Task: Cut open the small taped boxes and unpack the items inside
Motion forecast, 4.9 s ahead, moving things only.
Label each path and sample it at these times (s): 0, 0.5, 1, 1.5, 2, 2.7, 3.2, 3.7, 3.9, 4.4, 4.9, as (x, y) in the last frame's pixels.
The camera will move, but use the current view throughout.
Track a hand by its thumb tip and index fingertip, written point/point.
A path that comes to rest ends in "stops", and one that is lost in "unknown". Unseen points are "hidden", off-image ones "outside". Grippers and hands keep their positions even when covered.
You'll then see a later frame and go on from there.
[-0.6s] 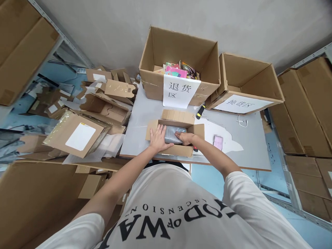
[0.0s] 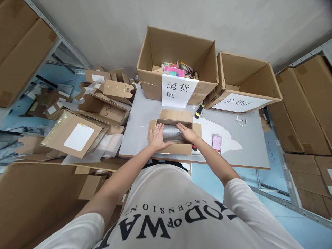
open cardboard box with flaps: (174, 136) (176, 138) (177, 156) stops
blue illustrated children's book: hidden hidden hidden hidden (170, 116) (168, 122) (187, 121) (186, 125) (184, 124) (177, 129) (174, 128)
white foam wrapping sheet: (172, 133) (170, 129) (170, 132) (175, 127) (155, 103) (145, 117) (109, 120) (119, 132) (122, 143) stops
left hand: (172, 142)/(164, 125) (171, 142)/(164, 125) (166, 135)/(162, 122) (163, 132)/(167, 126) (155, 126)/(156, 120) (140, 128)/(143, 126) (112, 135)/(110, 134) (135, 147)/(130, 145) (142, 124)/(153, 122) (164, 136)/(165, 126) (161, 139)/(171, 122)
right hand: (184, 134)/(176, 126) (181, 128)/(177, 124) (183, 129)/(178, 126) (184, 122)/(178, 121) (186, 121)/(192, 106) (177, 134)/(175, 123) (197, 135)/(195, 125) (196, 138)/(194, 129) (195, 139)/(193, 128) (191, 138)/(188, 130) (178, 150)/(181, 131)

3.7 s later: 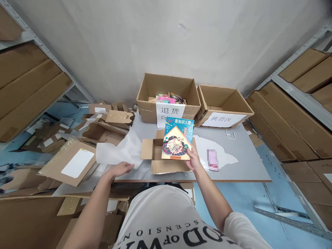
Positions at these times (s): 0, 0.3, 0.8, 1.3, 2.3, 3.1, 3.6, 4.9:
blue illustrated children's book: (177, 139) (175, 138) (170, 142) (167, 141) (165, 139) (171, 138) (157, 145) (224, 100)
white foam wrapping sheet: (119, 152) (121, 163) stops
left hand: (134, 164)/(129, 164) (141, 140)/(150, 138) (159, 149)/(160, 141) (157, 149)/(164, 137) (154, 145)/(153, 135) (163, 150)/(159, 140) (148, 149)/(164, 143) (150, 153)/(148, 152)
right hand: (187, 148)/(185, 142) (185, 148)/(183, 141) (182, 149)/(179, 143) (172, 159)/(173, 143) (179, 154)/(175, 145) (181, 156)/(181, 145) (163, 174)/(164, 153) (227, 109)/(227, 108)

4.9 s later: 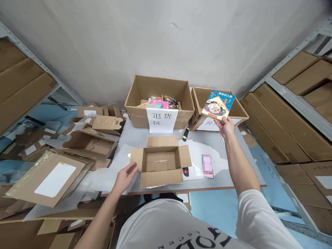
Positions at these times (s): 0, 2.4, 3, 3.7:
left hand: (139, 167)/(138, 164) outside (136, 168)/(137, 165) (155, 183)/(153, 180)
right hand: (222, 116)/(222, 114) (118, 108)/(113, 101) (174, 169)/(175, 162) (205, 171)/(210, 168)

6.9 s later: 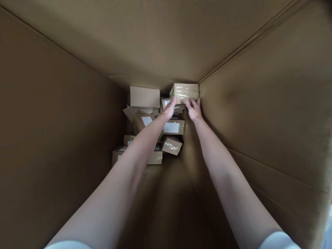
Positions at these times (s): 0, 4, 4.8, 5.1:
small taped box with white labels: (185, 93) outside outside outside

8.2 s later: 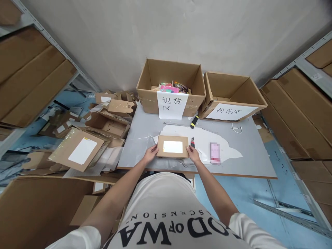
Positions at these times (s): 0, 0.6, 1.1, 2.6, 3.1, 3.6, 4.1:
left hand: (158, 149)/(158, 145) (160, 156)/(160, 151) (159, 147)/(158, 143) (160, 153)/(160, 150) (157, 146)/(158, 143) (161, 148)/(159, 141) (157, 151)/(156, 145)
right hand: (187, 148)/(188, 146) (186, 157)/(185, 150) (189, 144)/(188, 148) (187, 155)/(187, 148) (189, 147)/(186, 149) (187, 147)/(186, 148) (190, 154)/(189, 148)

